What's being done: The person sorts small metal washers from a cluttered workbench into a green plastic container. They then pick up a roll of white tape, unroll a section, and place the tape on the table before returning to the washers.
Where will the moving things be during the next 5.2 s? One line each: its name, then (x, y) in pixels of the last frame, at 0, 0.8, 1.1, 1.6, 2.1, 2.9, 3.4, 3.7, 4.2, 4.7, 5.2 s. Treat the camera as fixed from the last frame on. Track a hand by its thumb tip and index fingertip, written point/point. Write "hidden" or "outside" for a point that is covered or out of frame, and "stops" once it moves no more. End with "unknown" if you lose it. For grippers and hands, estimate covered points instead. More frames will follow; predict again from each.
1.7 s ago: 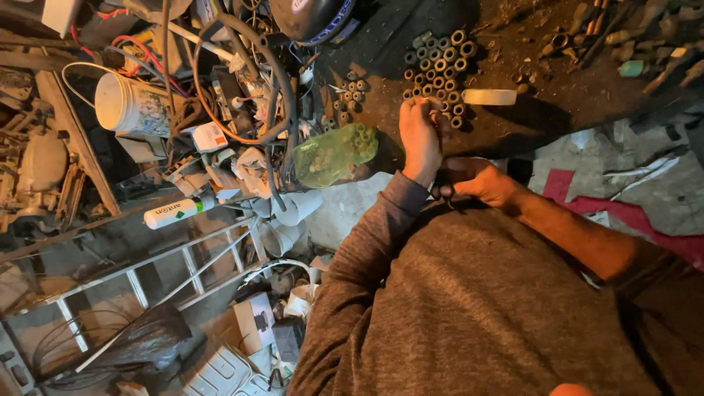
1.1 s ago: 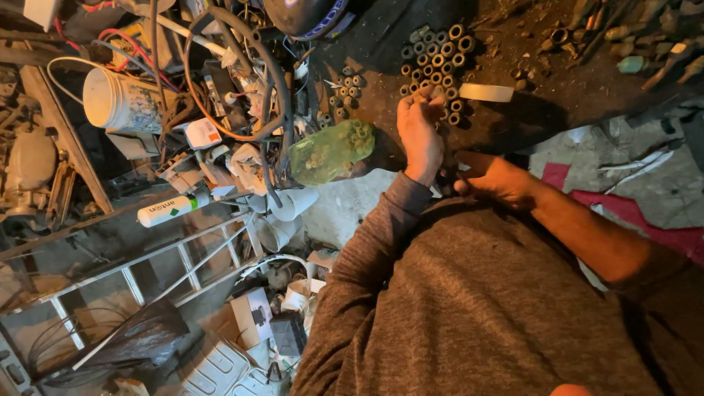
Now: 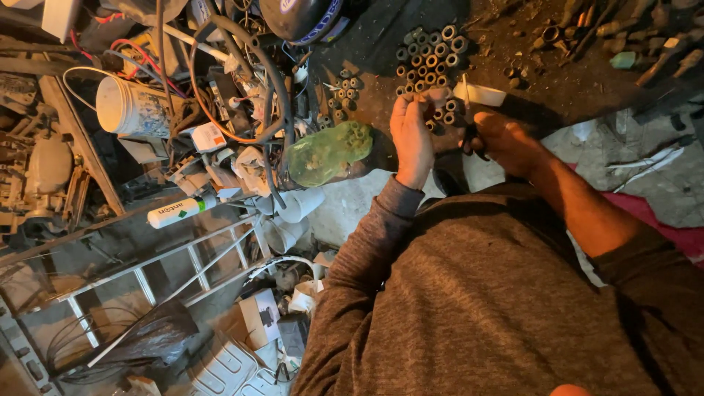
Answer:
roll of white tape: (480, 95) (468, 82) (468, 82) (468, 82) hidden hidden hidden hidden hidden hidden hidden
short thin wire: hidden (418, 113) (403, 135) (411, 170) (392, 205) (370, 228) (391, 221) hidden hidden hidden hidden
left hand: (417, 101)/(425, 99) (403, 121)/(405, 120) (391, 141)/(394, 139) (378, 177)/(383, 180) (359, 211)/(367, 217) (383, 248)/(357, 225) (369, 231)/(363, 224) (372, 188)/(369, 180) (353, 180)/(346, 177) (357, 178)/(348, 172) (359, 187)/(351, 178)

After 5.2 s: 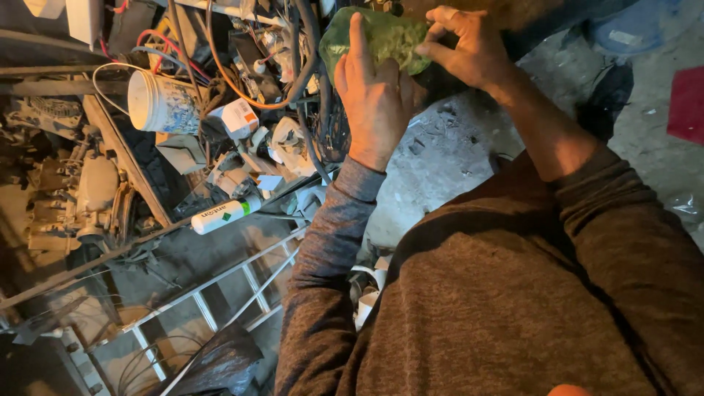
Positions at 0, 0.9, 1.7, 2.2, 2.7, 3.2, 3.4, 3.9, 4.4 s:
left hand: (403, 76)/(393, 65) (406, 89)/(390, 60) (395, 88)/(397, 61) (424, 99)/(420, 73) (517, 226)/(514, 218) (578, 173)/(575, 160) (571, 173)/(566, 159) (557, 166)/(569, 159) (430, 152)/(453, 148)
right hand: (424, 50)/(430, 21) (428, 52)/(439, 22) (425, 52)/(428, 11) (567, 139)/(573, 124) (584, 217)/(593, 225) (609, 114)/(612, 111) (602, 111)/(610, 103) (576, 157)/(586, 140) (442, 175)/(441, 156)

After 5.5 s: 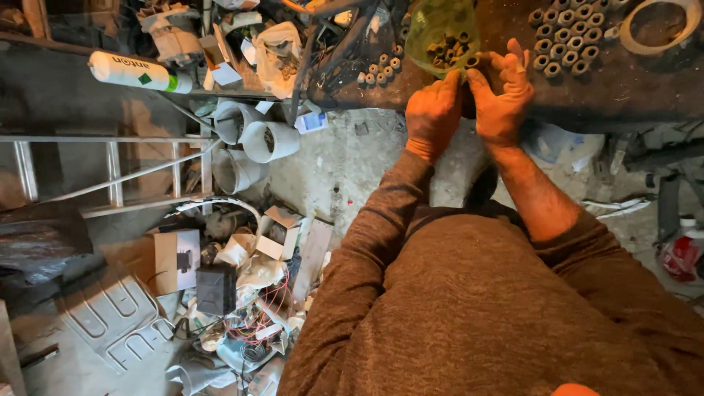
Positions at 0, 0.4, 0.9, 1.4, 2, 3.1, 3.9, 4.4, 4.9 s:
left hand: (459, 86)/(456, 69) (461, 83)/(456, 65) (460, 82)/(456, 65) (457, 79)/(452, 67) (460, 74)/(455, 63) (432, 62)/(427, 33) (483, 4)/outside outside outside
right hand: (471, 71)/(481, 62) (475, 71)/(485, 65) (468, 73)/(475, 66) (463, 68)/(471, 59) (468, 62)/(473, 52) (498, 64)/(506, 61) (518, 10)/outside outside unknown

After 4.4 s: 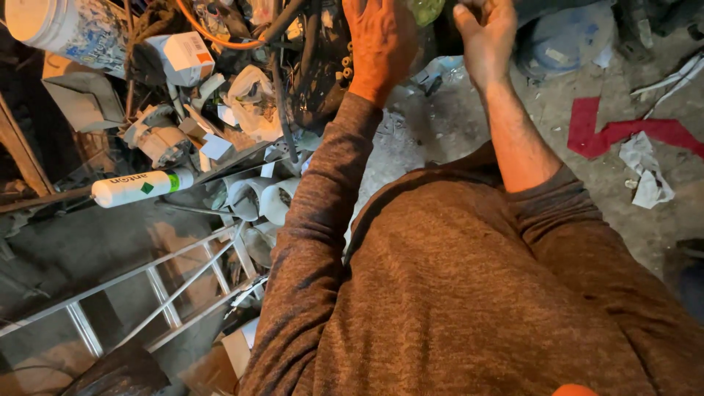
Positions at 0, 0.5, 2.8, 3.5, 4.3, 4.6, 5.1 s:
green cut plastic bottle: (426, 11) (426, 11) (426, 11) (426, 11) (426, 11) (426, 11) (412, 46)

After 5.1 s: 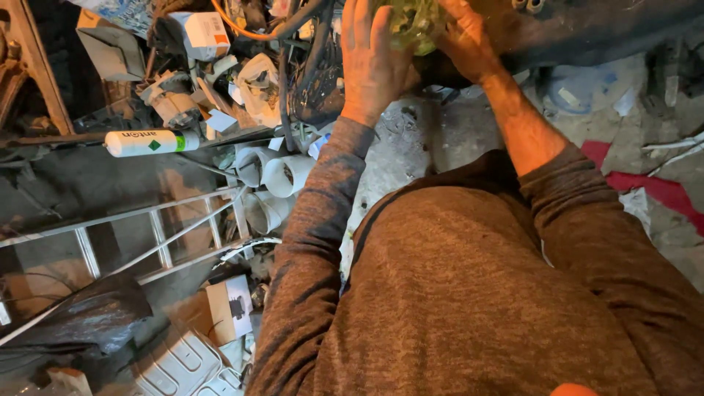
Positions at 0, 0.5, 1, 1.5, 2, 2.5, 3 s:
green cut plastic bottle: (415, 24) (383, 55) (318, 114) (181, 273) outside outside outside
left hand: (410, 44)/(387, 5) (418, 104)/(368, 66) (399, 141)/(376, 122) (284, 230)/(269, 222) (248, 338)/(229, 338) outside outside
right hand: (430, 28)/(427, 3) (410, 102)/(421, 37) (394, 146)/(394, 98) (286, 252)/(269, 215) (258, 351)/(234, 332) outside (190, 388)/(164, 375)

